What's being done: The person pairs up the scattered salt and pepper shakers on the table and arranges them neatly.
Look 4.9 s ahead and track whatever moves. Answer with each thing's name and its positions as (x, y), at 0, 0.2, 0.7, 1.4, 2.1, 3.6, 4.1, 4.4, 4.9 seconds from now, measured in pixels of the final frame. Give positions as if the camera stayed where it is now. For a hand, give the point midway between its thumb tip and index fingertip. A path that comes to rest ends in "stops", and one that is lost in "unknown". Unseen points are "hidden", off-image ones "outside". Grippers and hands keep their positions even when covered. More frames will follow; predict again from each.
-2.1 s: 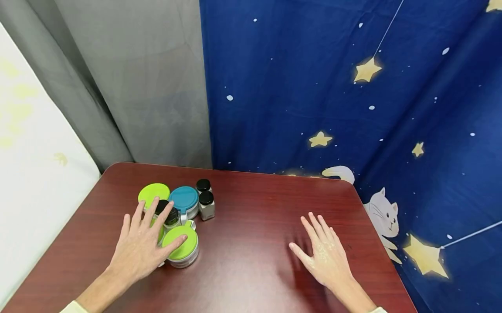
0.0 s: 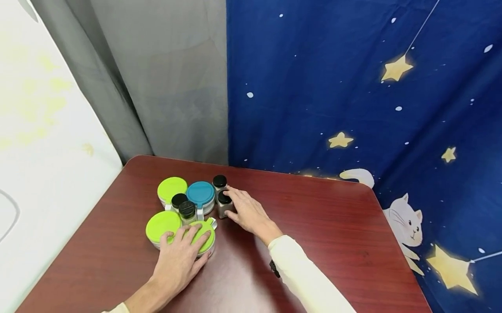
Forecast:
green-lidded seasoning jar: (203, 238) (203, 238) (204, 237) (208, 237) (212, 234) (222, 237) (250, 235) (268, 231) (292, 221)
square black-capped glass shaker: (224, 204) (226, 207) (229, 209) (231, 209) (232, 211) (246, 231) (275, 235) (292, 234) (316, 224)
left hand: (204, 245) (204, 244) (202, 246) (197, 241) (203, 247) (216, 241) (242, 239) (260, 235) (284, 225)
right hand: (219, 203) (221, 201) (224, 204) (225, 204) (226, 208) (238, 228) (267, 232) (284, 231) (309, 221)

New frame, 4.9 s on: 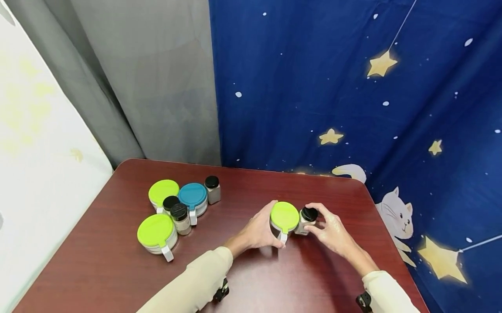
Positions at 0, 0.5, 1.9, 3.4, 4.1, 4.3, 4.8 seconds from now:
green-lidded seasoning jar: (284, 219) (295, 213) (298, 210) stops
square black-capped glass shaker: (307, 221) (316, 214) stops
left hand: (277, 223) (287, 216) (286, 209) (214, 220) (158, 232) (161, 239) (161, 242)
right hand: (301, 219) (311, 211) (323, 202) (253, 210) (184, 214) (174, 219) (176, 223)

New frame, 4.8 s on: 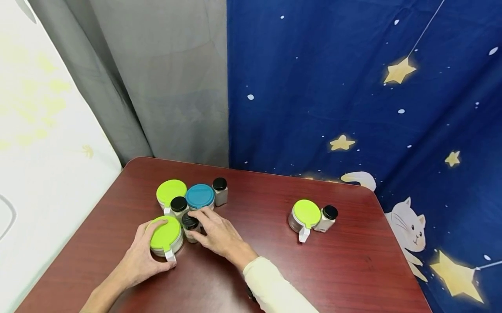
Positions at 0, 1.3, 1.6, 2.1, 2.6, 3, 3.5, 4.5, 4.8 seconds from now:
green-lidded seasoning jar: (166, 237) (190, 244) (213, 242) (246, 215) (255, 203) (255, 201) (255, 203) (256, 205) (256, 208)
round black-capped glass shaker: (191, 227) (215, 238) (238, 238) (267, 213) (274, 203) (274, 202) (274, 202) (274, 204) (274, 207)
left hand: (167, 243) (191, 254) (214, 251) (243, 222) (252, 209) stops
right hand: (183, 225) (207, 236) (231, 235) (260, 210) (269, 198) (269, 199) (269, 198) (269, 202) (270, 204)

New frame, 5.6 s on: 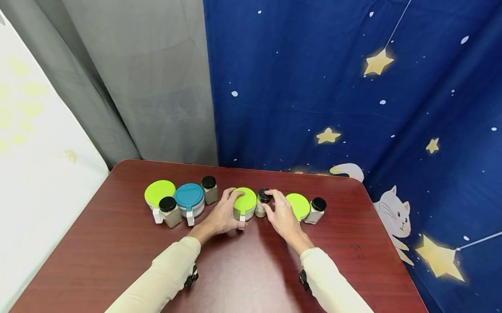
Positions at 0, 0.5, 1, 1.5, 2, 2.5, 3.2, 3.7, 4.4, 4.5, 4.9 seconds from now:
green-lidded seasoning jar: (160, 196) (160, 196) (160, 196) (160, 196) (160, 196) (160, 195) (153, 202) stops
left hand: (241, 209) (242, 205) (225, 200) (159, 179) (148, 184) (152, 191) (148, 202) (154, 210) stops
right hand: (259, 199) (262, 195) (243, 208) (214, 218) (186, 205) (165, 207) (163, 212) stops

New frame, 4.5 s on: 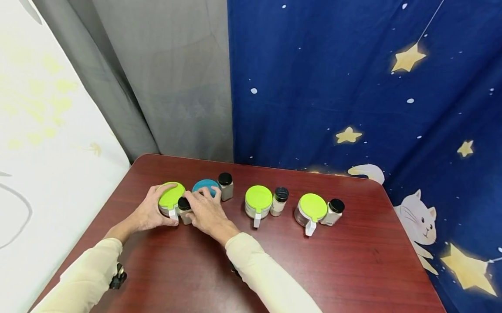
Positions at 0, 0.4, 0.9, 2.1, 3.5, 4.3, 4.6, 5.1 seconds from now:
green-lidded seasoning jar: (172, 198) (171, 198) (168, 201) (172, 228) (253, 264) (310, 261) (319, 260) (320, 255)
square black-capped glass shaker: (186, 210) (185, 211) (184, 213) (197, 229) (280, 265) (335, 265) (345, 266) (345, 258)
left hand: (172, 204) (172, 206) (171, 207) (174, 235) (254, 278) (311, 274) (320, 274) (321, 266)
right hand: (180, 207) (179, 208) (178, 208) (190, 225) (275, 263) (330, 262) (340, 262) (341, 255)

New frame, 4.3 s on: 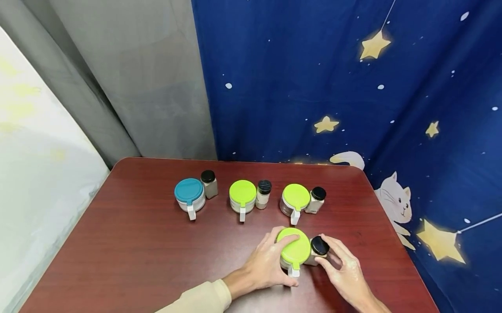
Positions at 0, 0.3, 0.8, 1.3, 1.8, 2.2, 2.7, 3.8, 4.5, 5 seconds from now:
green-lidded seasoning jar: (293, 249) (303, 248) (304, 243) stops
square black-capped glass shaker: (318, 250) (327, 250) (327, 243) stops
left hand: (295, 262) (305, 261) (306, 253) (307, 253) (296, 249) (269, 230) (218, 188) (188, 193) (190, 197) (188, 201)
right hand: (313, 248) (323, 248) (323, 241) (325, 239) (326, 233) (306, 232) (271, 233) (205, 182) (204, 185) (201, 188)

